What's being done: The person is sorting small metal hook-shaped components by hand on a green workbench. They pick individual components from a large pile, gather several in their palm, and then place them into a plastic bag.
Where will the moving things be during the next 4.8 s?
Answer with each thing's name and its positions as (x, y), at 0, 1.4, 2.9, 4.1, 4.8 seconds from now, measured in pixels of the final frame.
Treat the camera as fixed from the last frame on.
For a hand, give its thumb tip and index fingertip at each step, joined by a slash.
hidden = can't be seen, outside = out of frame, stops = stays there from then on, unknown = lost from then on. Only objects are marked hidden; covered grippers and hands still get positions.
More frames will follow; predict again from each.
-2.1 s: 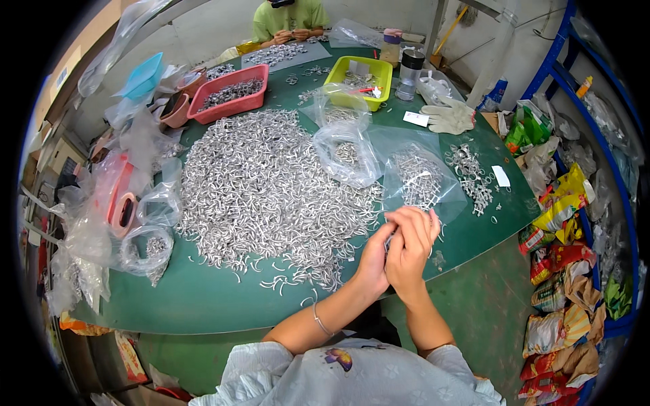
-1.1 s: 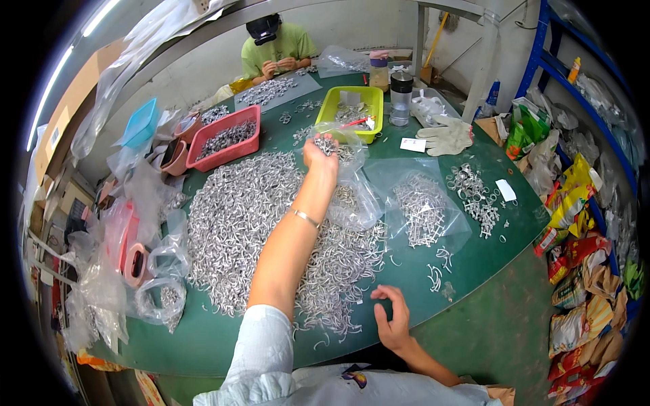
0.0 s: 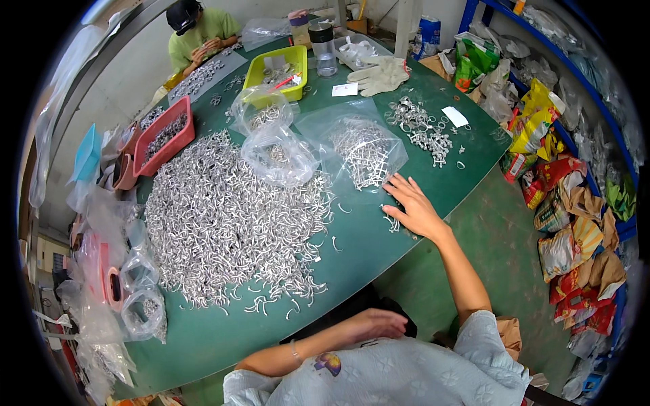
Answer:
small cluster of curved metal hooks: (396, 220) (328, 238) hidden hidden hidden
left hand: (393, 319)/(405, 317) (324, 217)/(334, 213) (262, 293)/(254, 275) (245, 309)/(241, 295) (220, 313)/(215, 306)
right hand: (384, 210)/(386, 186) (395, 284)/(389, 274) (326, 267)/(322, 260) (275, 272)/(262, 255) (248, 278)/(242, 272)

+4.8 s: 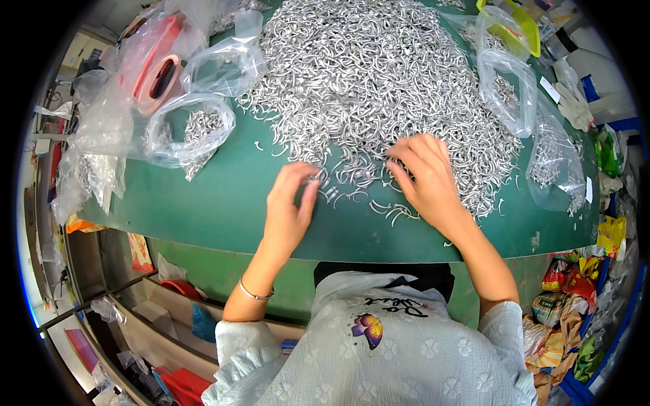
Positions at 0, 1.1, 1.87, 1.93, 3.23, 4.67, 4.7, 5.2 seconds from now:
small bunch of silver hooks: hidden hidden hidden (314, 127) (291, 141) (309, 185) (311, 186) (294, 128)
left hand: (315, 183)/(316, 172) (323, 159)/(325, 155) (330, 119)/(324, 111) (324, 125)/(319, 121) (298, 133)/(304, 124) (317, 159)/(329, 150) (320, 159)/(333, 152) (307, 113)/(315, 111)
right hand: (391, 169)/(392, 157) (415, 162)/(408, 157) (408, 172)/(405, 163) (408, 173)/(405, 163) (348, 169)/(358, 158) (366, 156)/(366, 155) (363, 160)/(363, 159) (341, 104)/(346, 84)

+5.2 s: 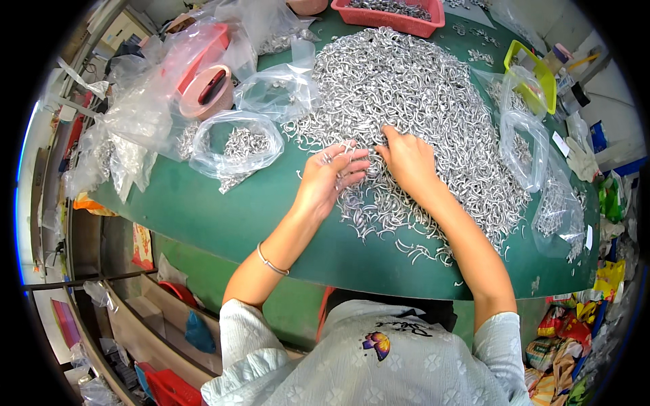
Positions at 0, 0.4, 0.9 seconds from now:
small bunch of silver hooks: (335, 164) (345, 147) hidden
left hand: (349, 153)/(356, 152) (367, 135)/(364, 145) (362, 134)/(359, 139)
right hand: (378, 148)/(384, 131) (387, 158)/(391, 149) (395, 184)/(398, 180)

